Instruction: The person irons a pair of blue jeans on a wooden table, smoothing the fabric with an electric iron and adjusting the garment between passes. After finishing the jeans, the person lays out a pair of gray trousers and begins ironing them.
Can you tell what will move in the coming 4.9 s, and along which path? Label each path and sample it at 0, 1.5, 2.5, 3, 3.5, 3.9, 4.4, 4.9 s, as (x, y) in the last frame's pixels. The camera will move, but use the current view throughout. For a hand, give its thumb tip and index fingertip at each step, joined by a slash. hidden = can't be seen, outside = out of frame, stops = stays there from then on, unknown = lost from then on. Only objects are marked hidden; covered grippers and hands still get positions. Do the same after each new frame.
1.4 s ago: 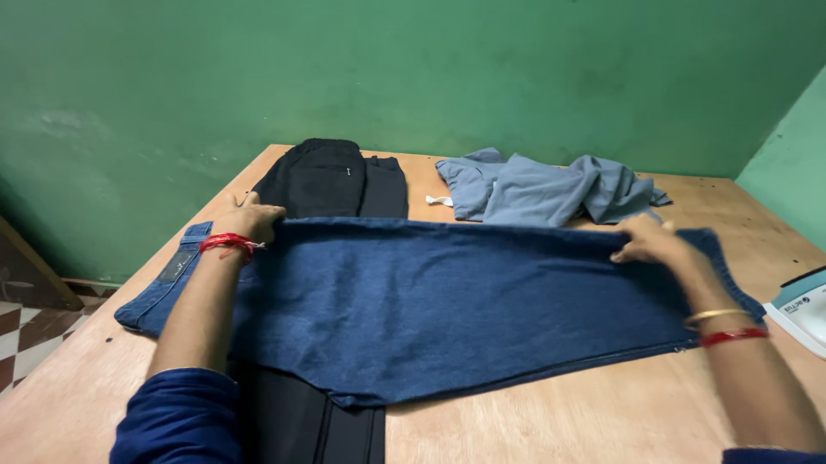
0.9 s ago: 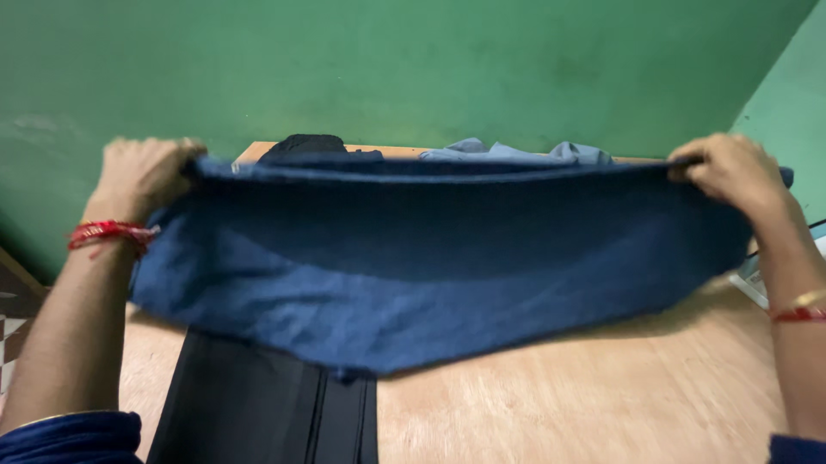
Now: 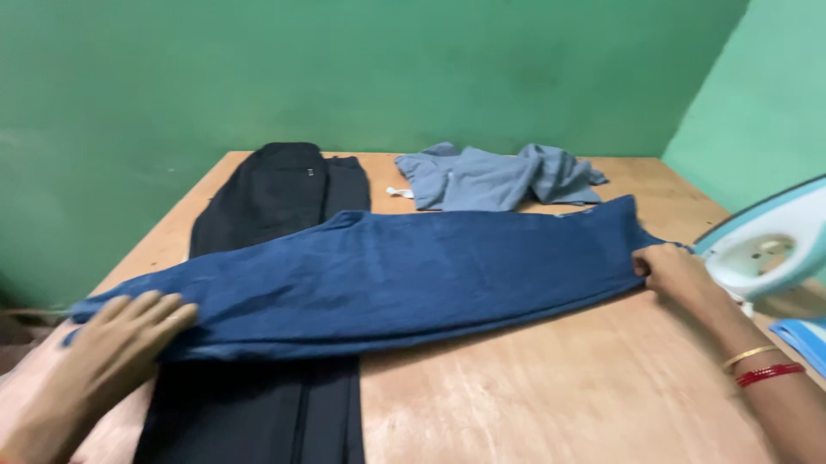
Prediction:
blue jeans: (400, 277) (409, 293) (411, 287) stops
white and teal electric iron: (768, 247) (768, 247) (768, 247) (764, 239) (658, 214) (386, 282) (301, 280) (395, 333)
left hand: (144, 343)/(186, 313) (381, 359)/(393, 345) (371, 355)/(378, 299) (369, 359)/(368, 302) (290, 319)/(271, 272) (227, 275)/(209, 247) (166, 265)/(185, 246) (275, 317)/(268, 276)
right hand: (654, 280)/(646, 270) (683, 268)/(681, 268) (602, 276)/(618, 253) (750, 251)/(785, 246) (621, 242)/(635, 237) (348, 267)/(369, 244) (263, 282)/(287, 268) (381, 339)/(377, 322)

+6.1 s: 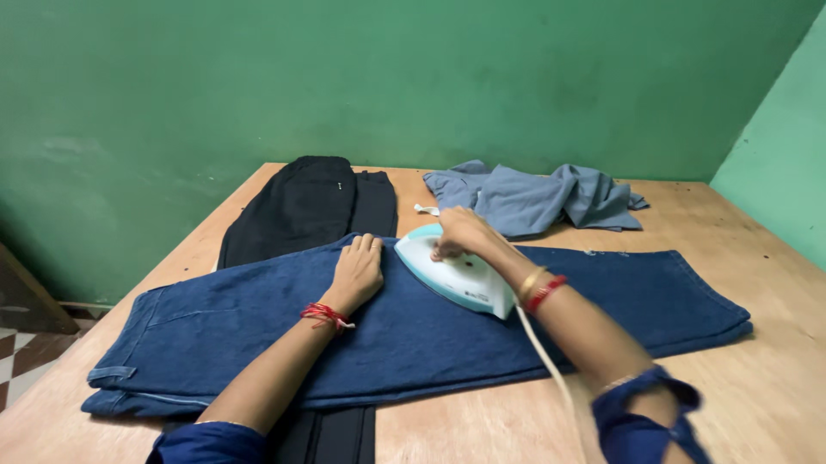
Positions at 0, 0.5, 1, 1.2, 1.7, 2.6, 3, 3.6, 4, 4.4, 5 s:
white and teal electric iron: (456, 271) (547, 276) (671, 291) (629, 299) (547, 322) (518, 285) (499, 345) (668, 316) (581, 334) (653, 276) (688, 294)
left hand: (376, 263)/(380, 248) (390, 272)/(380, 244) (431, 293)/(431, 263) (432, 291)/(426, 257) (417, 280)/(404, 249) (387, 256)/(384, 249) (391, 262)/(385, 256) (479, 357)/(474, 293) (469, 362)/(474, 293) (467, 356)/(475, 292) (470, 345)/(476, 293)
right hand: (436, 261)/(453, 247) (532, 257)/(551, 242) (654, 274)/(677, 273) (614, 292)/(623, 284) (537, 318)/(531, 298) (507, 281)/(509, 269) (499, 349)/(478, 330) (665, 320)/(652, 310) (588, 330)/(569, 312) (641, 258)/(662, 242) (672, 274)/(692, 259)

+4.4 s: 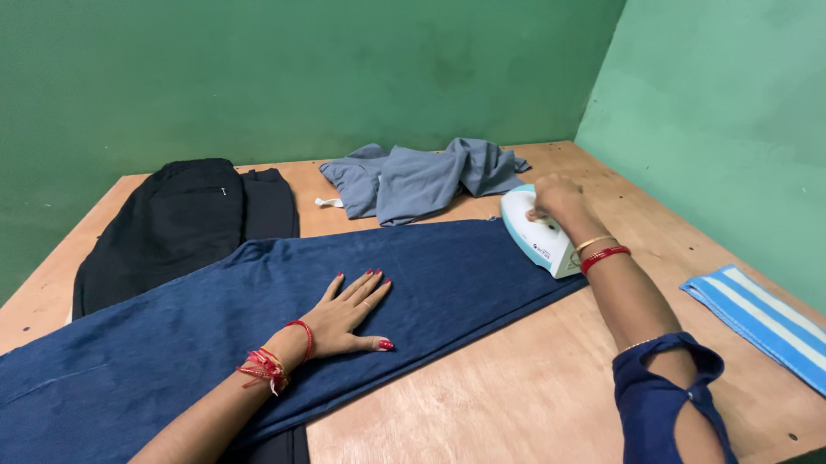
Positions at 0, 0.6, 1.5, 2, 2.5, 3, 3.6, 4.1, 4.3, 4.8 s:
white and teal electric iron: (542, 232) (571, 241) (584, 266) (442, 286) (321, 410) (499, 278) (299, 439) (431, 343) (531, 292) (641, 269)
left hand: (387, 348)/(386, 282) (388, 337)/(386, 282) (351, 368)/(347, 313) (250, 403)/(236, 342) (204, 379)/(210, 336) (213, 381)/(208, 334) (210, 373)/(209, 330) (197, 388)/(200, 343) (198, 388)/(201, 342) (216, 398)/(215, 345)
right hand: (530, 217)/(544, 200) (556, 227)/(569, 211) (568, 253)/(576, 232) (430, 280)/(414, 251) (333, 393)/(301, 367) (493, 276)/(478, 262) (313, 412)/(290, 398) (437, 329)/(416, 319) (526, 286)/(517, 271) (631, 245)/(645, 235)

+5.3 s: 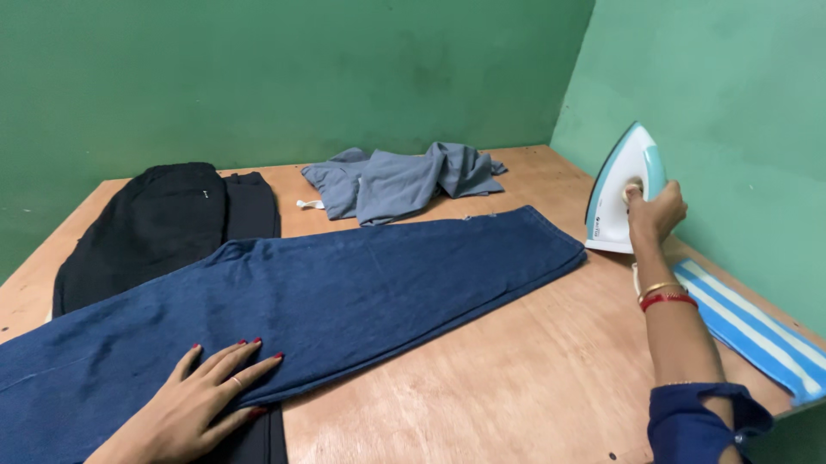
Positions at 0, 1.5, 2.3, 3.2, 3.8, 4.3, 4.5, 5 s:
blue jeans: (323, 307) (327, 288) (110, 331) (238, 293) (196, 339) (142, 369) (139, 364) (148, 346)
white and teal electric iron: (625, 193) (579, 223) stops
left hand: (254, 414)/(276, 353) (11, 364)/(14, 334) outside (148, 247)/(115, 260) (14, 329)/outside outside outside outside/(1, 455)
right hand: (630, 188)/(657, 191) (414, 320)/(390, 292) (277, 378)/(230, 363) (325, 351)/(293, 338) (277, 403)/(234, 390) outside (268, 392)/(270, 406) (255, 409)/(221, 412)

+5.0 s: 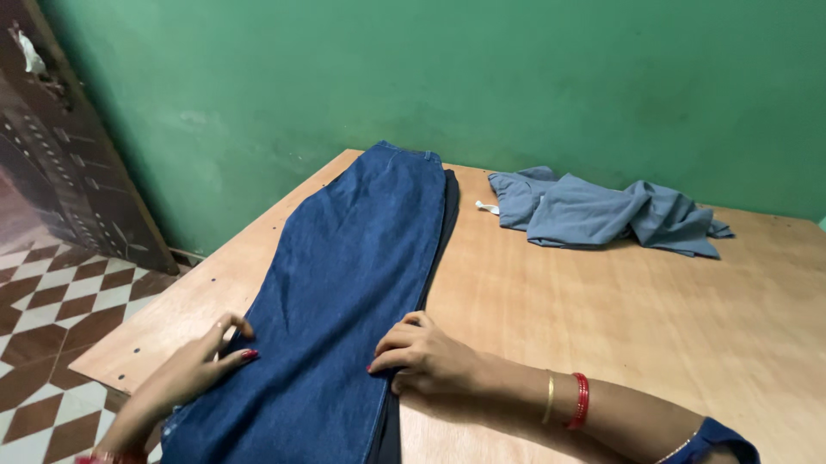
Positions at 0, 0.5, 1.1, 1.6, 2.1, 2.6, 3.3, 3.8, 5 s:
blue jeans: (341, 299) (334, 302) (358, 257) stops
gray trousers: (601, 213) (601, 213) (601, 213) (601, 213) (601, 213) (593, 204) (645, 179) (637, 256) (590, 249)
left hand: (260, 354)/(249, 335) (257, 387)/(260, 363) (359, 281)/(365, 250) (354, 238)/(350, 220) (426, 234)/(412, 206) (424, 231)/(417, 215) (485, 253)/(484, 233) (500, 269)/(508, 246) (477, 212)/(493, 229)
right hand: (402, 386)/(379, 376) (376, 405)/(372, 398) (383, 345)/(360, 312) (419, 363)/(397, 348) (465, 301)/(455, 292) (542, 226)/(536, 208) (768, 152)/(774, 137) (779, 154)/(813, 140) (603, 216)/(586, 211)

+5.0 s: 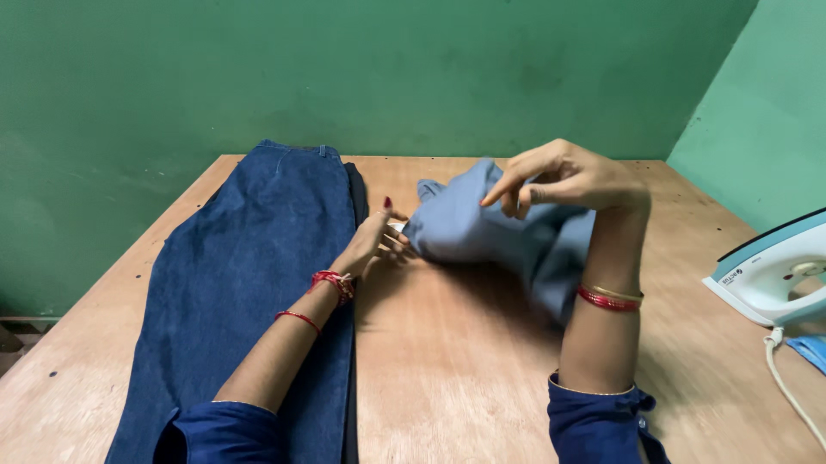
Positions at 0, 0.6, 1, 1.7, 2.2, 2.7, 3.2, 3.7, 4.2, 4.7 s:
gray trousers: (510, 229) (523, 266) (488, 314) (454, 314) (460, 300) (467, 295) (439, 292) (433, 260) (434, 263) (443, 291)
left hand: (388, 204)/(407, 219) (434, 271)/(436, 244) (275, 285)/(286, 276) (348, 238)/(337, 216) (300, 174)/(280, 162) (271, 161)/(249, 127) (206, 176)/(183, 139) (210, 154)/(238, 141) (274, 222)/(278, 205) (295, 320)/(307, 308)
right hand: (521, 197)/(503, 193) (532, 279)/(520, 248) (619, 365)/(648, 365) (540, 247)/(535, 220) (639, 236)/(645, 228) (537, 183)/(528, 163) (545, 194)/(539, 185) (589, 124)/(592, 118) (505, 197)/(506, 174) (587, 349)/(547, 302)

